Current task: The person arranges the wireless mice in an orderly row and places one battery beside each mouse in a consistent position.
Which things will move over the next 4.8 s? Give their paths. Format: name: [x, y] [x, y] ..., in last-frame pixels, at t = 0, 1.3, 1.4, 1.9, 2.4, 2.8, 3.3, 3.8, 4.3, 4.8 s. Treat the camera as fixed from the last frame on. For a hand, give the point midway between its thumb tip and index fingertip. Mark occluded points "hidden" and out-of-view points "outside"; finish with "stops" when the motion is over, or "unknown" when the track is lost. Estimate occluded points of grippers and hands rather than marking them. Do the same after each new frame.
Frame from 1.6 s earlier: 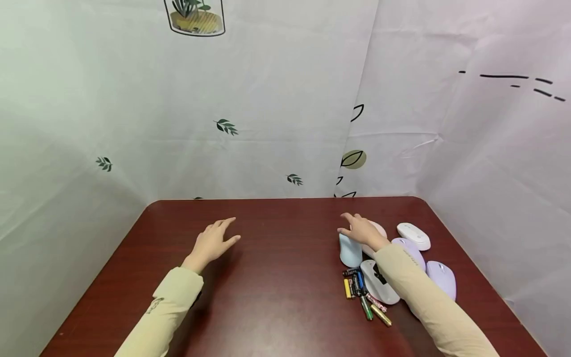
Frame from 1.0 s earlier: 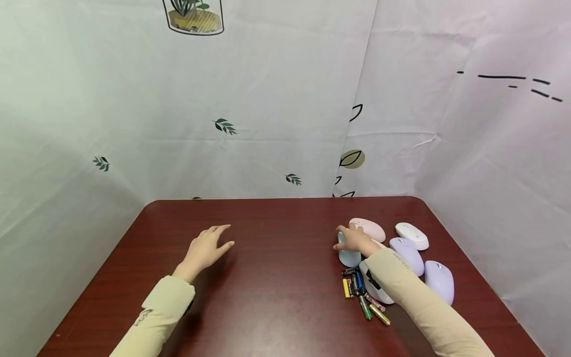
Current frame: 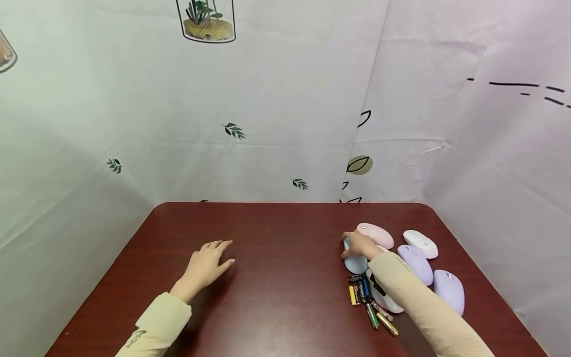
light blue mouse: [355, 256] [262, 239] [255, 238] [235, 246] [233, 248] [233, 247] [233, 243] [236, 240] stops
left hand: [226, 253] [224, 266] [223, 266] [217, 275] [215, 280] [219, 277] [222, 271] [230, 241] [243, 228] [242, 236]
right hand: [340, 252] [246, 232] [238, 229] [219, 239] [217, 241] [217, 251] [220, 242] [240, 224] [274, 219] [313, 213]

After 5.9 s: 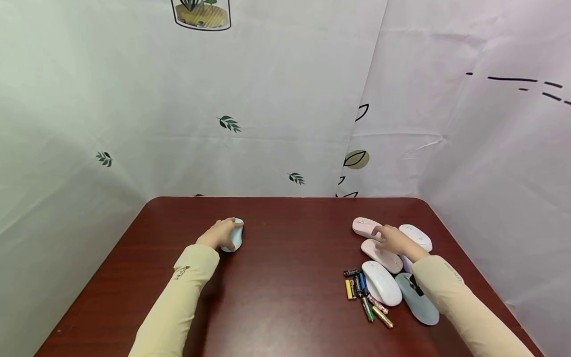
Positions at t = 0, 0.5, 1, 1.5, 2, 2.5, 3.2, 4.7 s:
flat pale peach mouse: [382, 256] [380, 254] [378, 250] [357, 239] [319, 230] [289, 225] [268, 232] [267, 235]
right hand: [373, 244] [372, 256] [371, 253] [353, 241] [316, 233] [281, 232] [260, 239] [259, 241]

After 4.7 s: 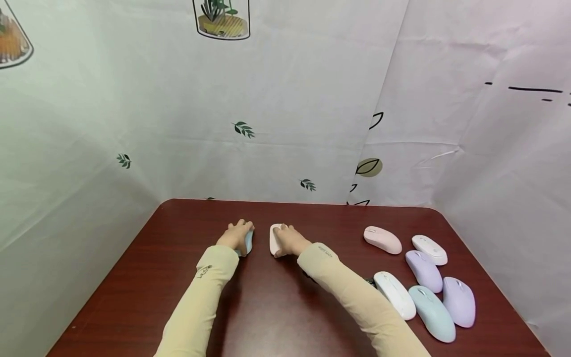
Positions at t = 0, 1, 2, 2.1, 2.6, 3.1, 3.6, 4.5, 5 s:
rounded pink mouse: [383, 240] [383, 240] [383, 239] [383, 239] [381, 239] [371, 236] [344, 235] [317, 241] [317, 240]
left hand: [244, 244] [245, 243] [270, 235] [276, 238] [279, 244] stops
right hand: [270, 245] [324, 227] [375, 239] [376, 240] [371, 239] [360, 233] [333, 228] [307, 233] [307, 234]

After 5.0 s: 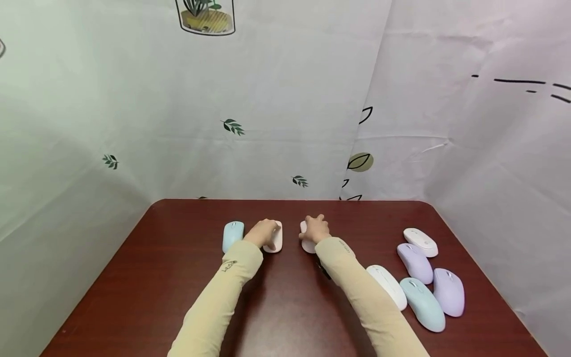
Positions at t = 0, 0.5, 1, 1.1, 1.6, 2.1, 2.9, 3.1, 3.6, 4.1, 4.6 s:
lavender mouse: [415, 263] [415, 263] [415, 263] [415, 263] [415, 263] [415, 263] [415, 263] [415, 263] [414, 261] [413, 260] [390, 246]
left hand: [274, 240] [274, 241] [273, 241] [273, 242] [273, 241] [278, 235] [315, 237] [318, 238] [311, 242] stops
right hand: [299, 230] [300, 231] [297, 227] [298, 226] [318, 216] [357, 209] [406, 240] [404, 250] [404, 256] [400, 253] [379, 240]

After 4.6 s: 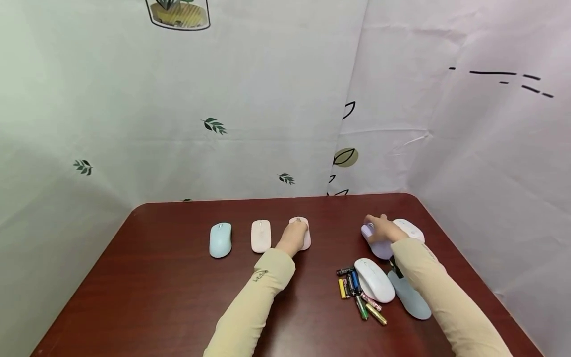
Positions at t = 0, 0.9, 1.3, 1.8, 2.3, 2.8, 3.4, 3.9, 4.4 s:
lavender mouse: [377, 241] [332, 230] stops
left hand: [301, 238] [301, 238] [301, 237] [301, 236] [301, 235] [301, 235] [303, 234] [303, 228] [265, 235]
right hand: [366, 235] [322, 224] [322, 225] [323, 226] [321, 227] [322, 227] [322, 218] [341, 211] [375, 207]

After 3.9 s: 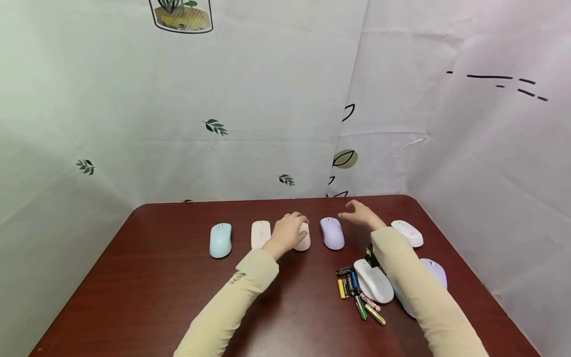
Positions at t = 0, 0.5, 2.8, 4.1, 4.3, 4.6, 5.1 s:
small white mouse: [407, 233] [407, 233] [404, 235] [362, 220] [350, 220] [333, 223] [306, 239]
left hand: [303, 229] [265, 235] [215, 243] stops
right hand: [341, 212] [374, 208] [405, 240] [359, 220] [346, 221] [329, 224] [300, 242]

